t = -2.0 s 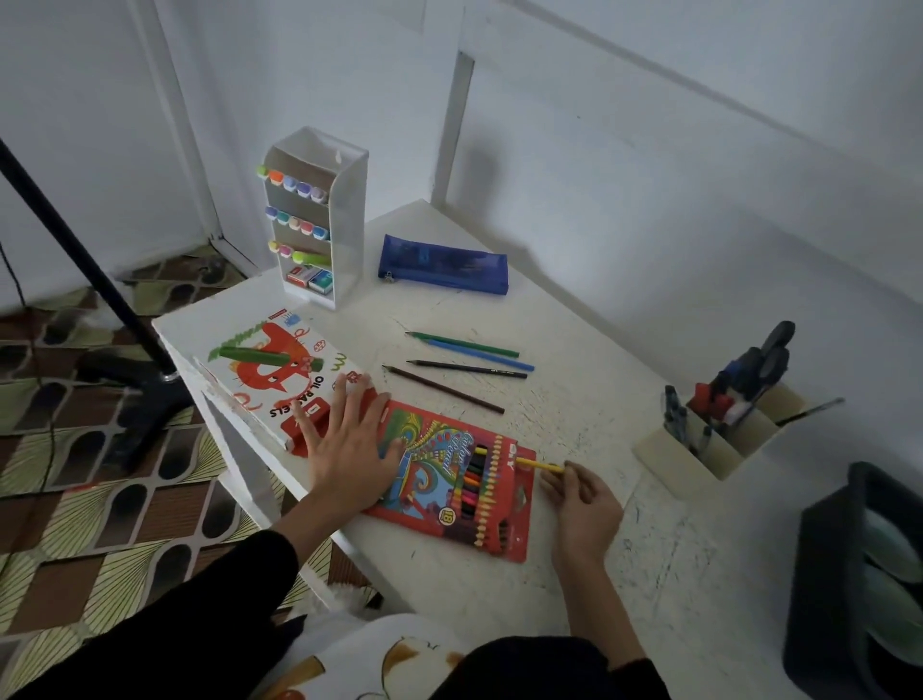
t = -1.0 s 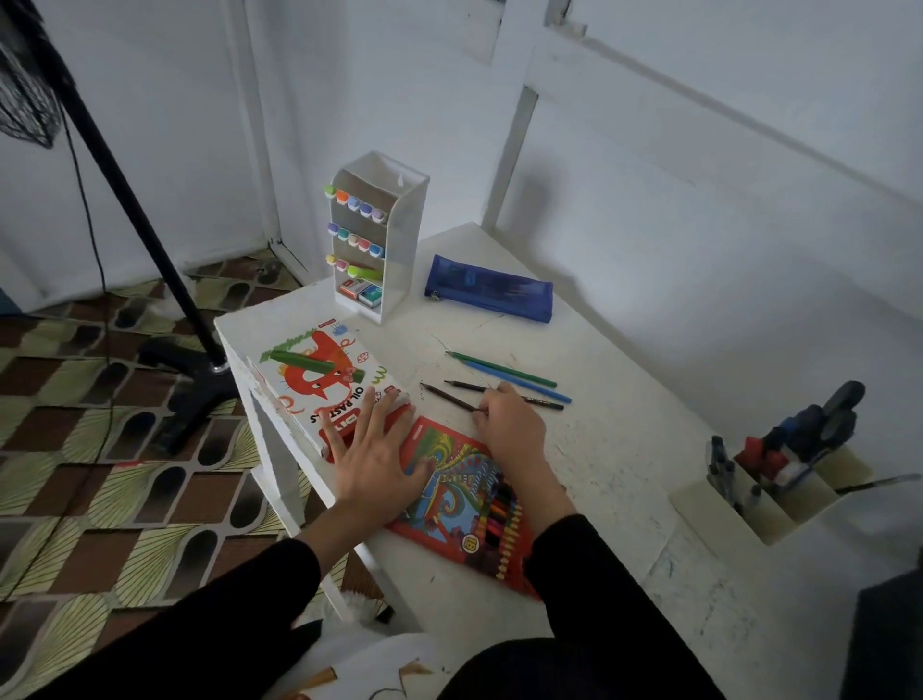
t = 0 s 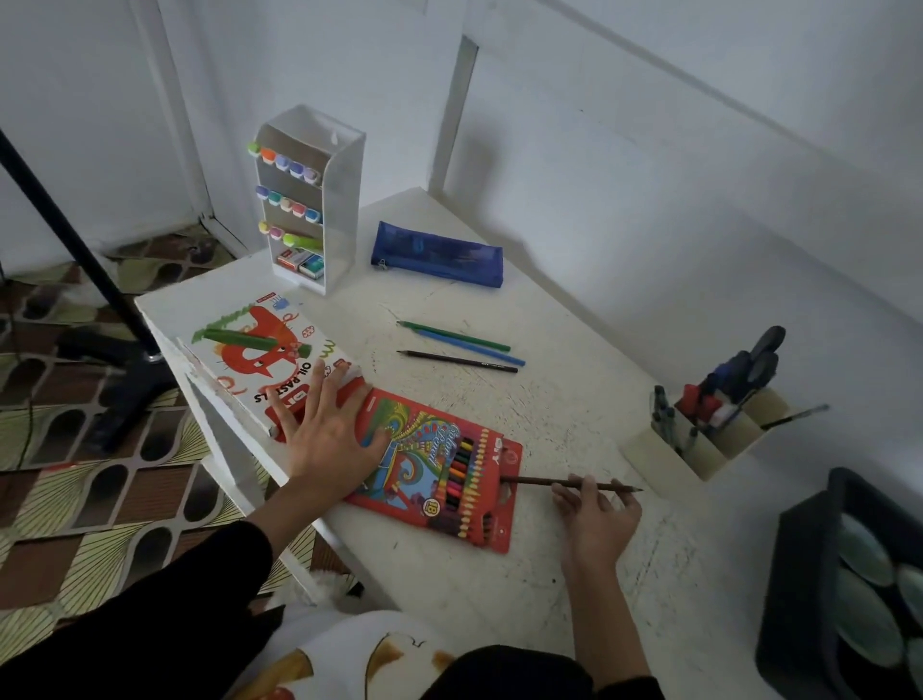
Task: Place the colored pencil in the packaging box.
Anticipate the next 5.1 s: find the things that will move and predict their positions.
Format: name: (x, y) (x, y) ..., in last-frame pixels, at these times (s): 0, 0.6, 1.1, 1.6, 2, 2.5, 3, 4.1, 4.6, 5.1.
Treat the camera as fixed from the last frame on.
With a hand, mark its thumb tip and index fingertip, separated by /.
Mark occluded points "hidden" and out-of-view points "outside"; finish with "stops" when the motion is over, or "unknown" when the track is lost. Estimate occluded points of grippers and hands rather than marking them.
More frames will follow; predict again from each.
brown colored pencil: (571, 483) (522, 466) hidden hidden hidden hidden hidden hidden hidden hidden
black colored pencil: (459, 361) (459, 361) (459, 361) (463, 367) (585, 420) (550, 464) (508, 462) hidden hidden hidden
green colored pencil: (454, 336) (454, 336) (454, 336) (454, 336) (454, 336) (454, 336) (454, 336) (462, 322) (568, 449) (573, 475)
right hand: (589, 479)/(616, 477) (546, 471)/(551, 463) (508, 433)/(501, 430) (455, 362)/(454, 357) (603, 404)/(633, 385) (579, 467)/(580, 464) (492, 463)/(496, 458) (464, 327)/(469, 325) (598, 428)/(589, 431) (597, 478)/(641, 482)

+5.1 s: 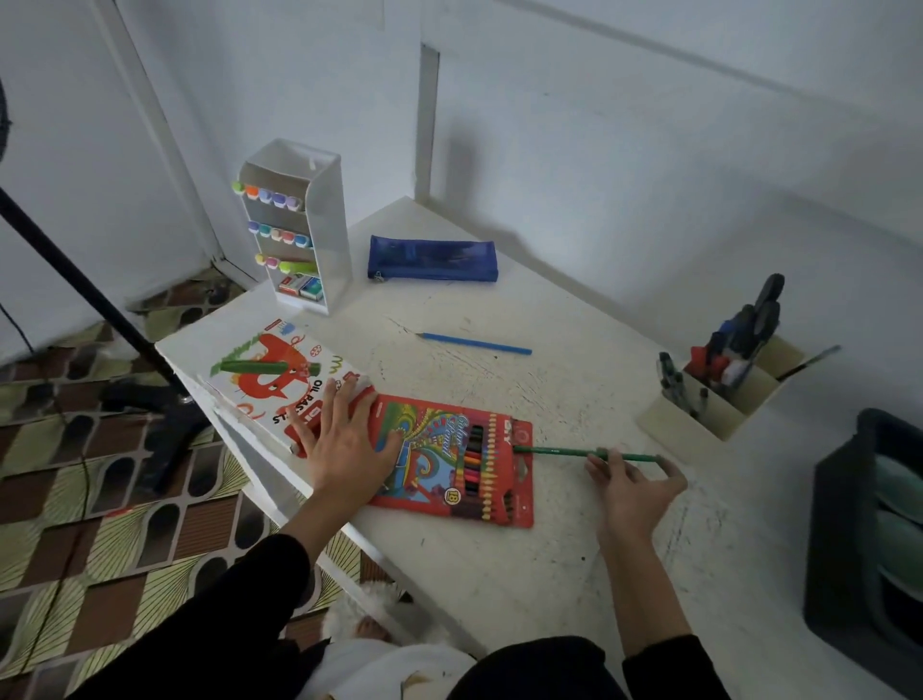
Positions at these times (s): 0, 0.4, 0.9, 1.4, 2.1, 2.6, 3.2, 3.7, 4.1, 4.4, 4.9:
green colored pencil: (588, 453) (542, 443) hidden hidden hidden hidden hidden hidden hidden hidden hidden
blue colored pencil: (475, 343) (475, 343) (475, 343) (473, 341) (587, 448) (558, 444) (525, 447) hidden hidden hidden hidden
red colored pencil box: (447, 459) (447, 459) (447, 459) (447, 459) (447, 459) (447, 459) (447, 459) (449, 464) (525, 385) (519, 397) (484, 456)
left hand: (400, 422)/(371, 383) (399, 424)/(371, 384) (398, 426)/(370, 385) (400, 422)/(373, 387) (398, 421)/(371, 383) (397, 422)/(371, 385) (398, 422)/(372, 385) (464, 443)/(464, 395) (509, 379)/(506, 355) (493, 374)/(493, 349) (491, 422)/(493, 376)
right hand: (614, 453)/(659, 451) (570, 451)/(569, 440) (526, 412)/(521, 409) (473, 338)/(475, 338) (612, 443)/(616, 437) (573, 439)/(586, 435) (540, 441)/(544, 452) (541, 469)/(538, 446) (537, 408)/(547, 399) (541, 407)/(564, 394) (566, 505)/(576, 491)

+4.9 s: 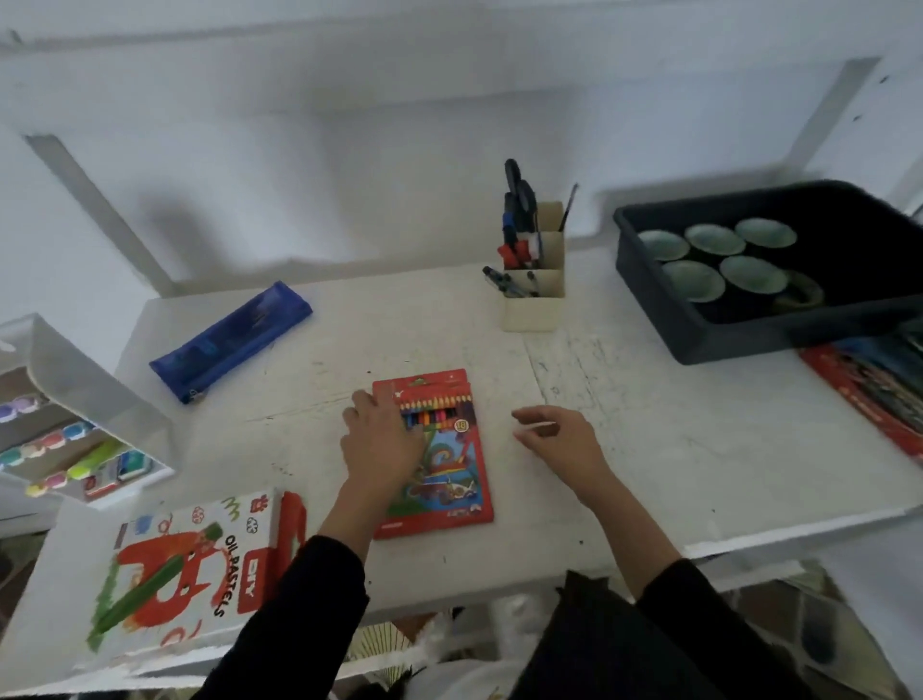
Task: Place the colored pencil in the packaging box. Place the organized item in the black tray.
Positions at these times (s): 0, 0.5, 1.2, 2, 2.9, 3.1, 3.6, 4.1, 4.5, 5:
red colored pencil box: (430, 453) (454, 433) stops
clear watercolor paint palette: hidden outside outside outside (888, 250) (885, 252) (885, 252) (885, 252) (885, 252) hidden
blue and red watercolor box: (880, 387) (880, 387) (880, 387) (880, 387) (880, 387) (880, 387) (853, 408) (845, 402) (813, 243) (774, 266)
left hand: (414, 424)/(383, 389) (856, 402)/(858, 375) outside outside (900, 243)/(876, 239) (910, 268)/(915, 250) outside/(845, 395) outside/(901, 381) outside/(880, 225) (905, 280)/(845, 236)
right hand: (515, 429)/(512, 414) outside outside outside outside/(897, 228) outside/(906, 219) outside/(902, 220) outside/(907, 219) outside/(902, 223) outside/(913, 216)

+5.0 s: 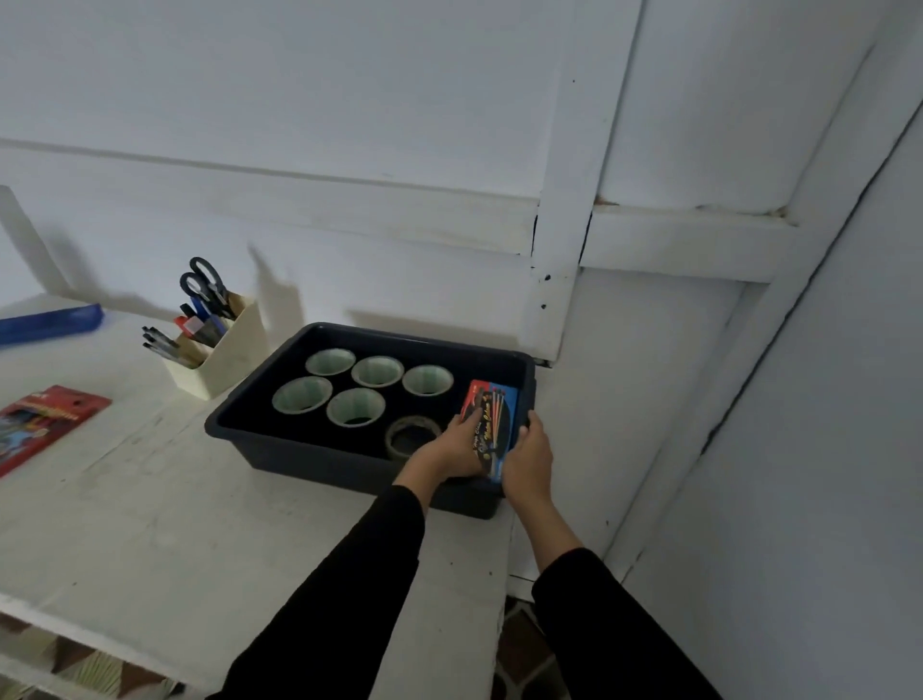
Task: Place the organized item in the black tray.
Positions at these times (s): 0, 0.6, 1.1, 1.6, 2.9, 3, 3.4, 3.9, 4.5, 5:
blue and red watercolor box: (487, 429) (495, 429) (526, 422) stops
white oil pastels box: outside outside outside outside outside outside (104, 312) (429, 406) (466, 405) (461, 406)
left hand: (496, 471)/(480, 408) (459, 421)/(461, 387) (59, 423)/(74, 403) outside outside outside (53, 330)/(68, 320) (408, 423)/(420, 413) (425, 414)/(439, 402) (223, 365)/(229, 350)
right hand: (527, 425)/(534, 409) (495, 461)/(518, 412) (147, 430)/(123, 431) outside outside outside (124, 330)/(151, 312) (450, 421)/(466, 412) (456, 440)/(471, 420) (278, 398)/(275, 388)

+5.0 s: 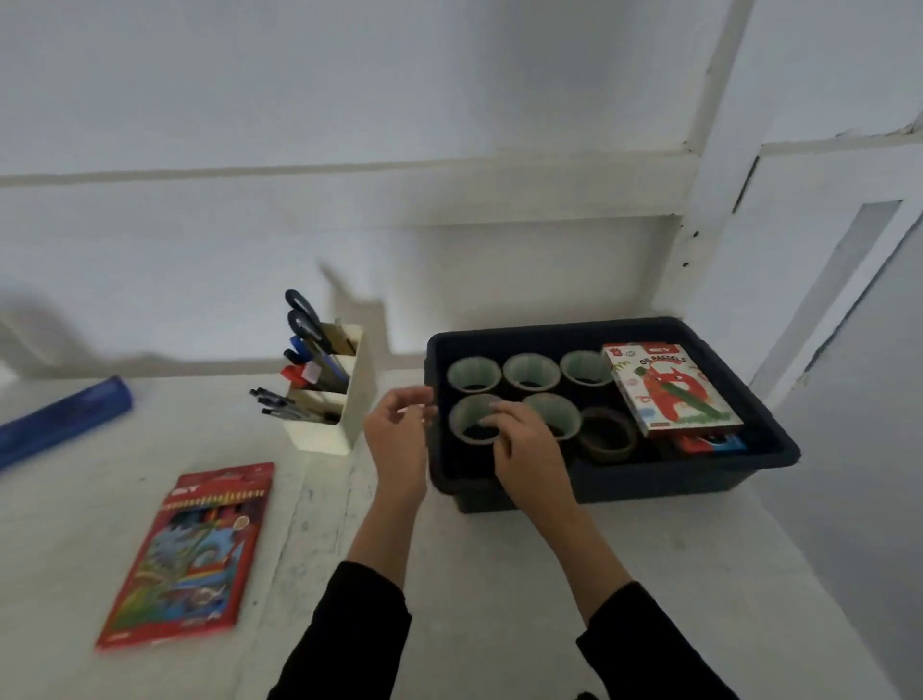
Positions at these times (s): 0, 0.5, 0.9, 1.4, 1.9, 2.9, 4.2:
red colored pencil box: (193, 551) (193, 551) (167, 545) (367, 423) (657, 403) (658, 388) (658, 388)
left hand: (418, 413)/(431, 394) (123, 580)/(108, 568) (125, 569)/(102, 574) (330, 443)/(310, 428) (631, 415)/(607, 401) (326, 404)/(332, 393) (292, 477)/(310, 446)
right hand: (503, 433)/(488, 423) (217, 564)/(256, 524) (196, 550)/(230, 502) (412, 440)/(428, 395) (694, 421)/(694, 394) (420, 409)/(407, 394) (358, 507)/(343, 516)

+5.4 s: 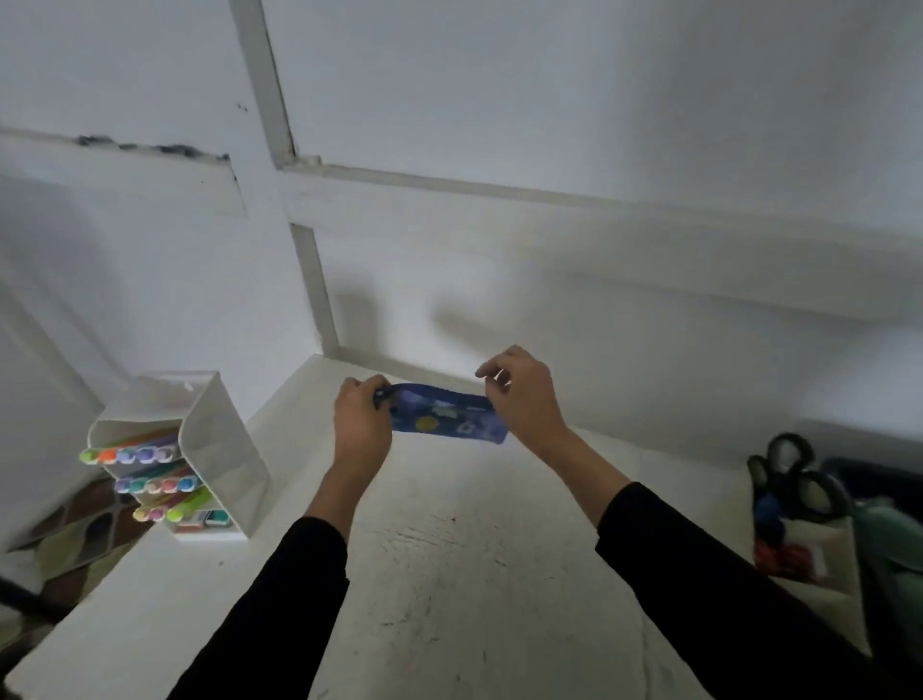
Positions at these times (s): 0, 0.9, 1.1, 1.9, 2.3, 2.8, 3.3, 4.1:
blue pencil case: (444, 413) outside outside outside stops
white tiered marker organizer: (180, 459) (180, 459) (180, 459) (180, 459) (180, 459) (197, 462) (487, 484) (685, 553)
left hand: (374, 399)/(387, 395) outside outside (560, 586)/(597, 586) (84, 504)/(109, 477) (113, 421)/(151, 427) (447, 442)/(471, 452) (688, 530)/(694, 507)
right hand: (495, 381)/(480, 376) outside outside (715, 572)/(702, 594) (224, 510)/(223, 488) (147, 420)/(165, 427) (509, 434)/(492, 452) (782, 538)/(735, 545)

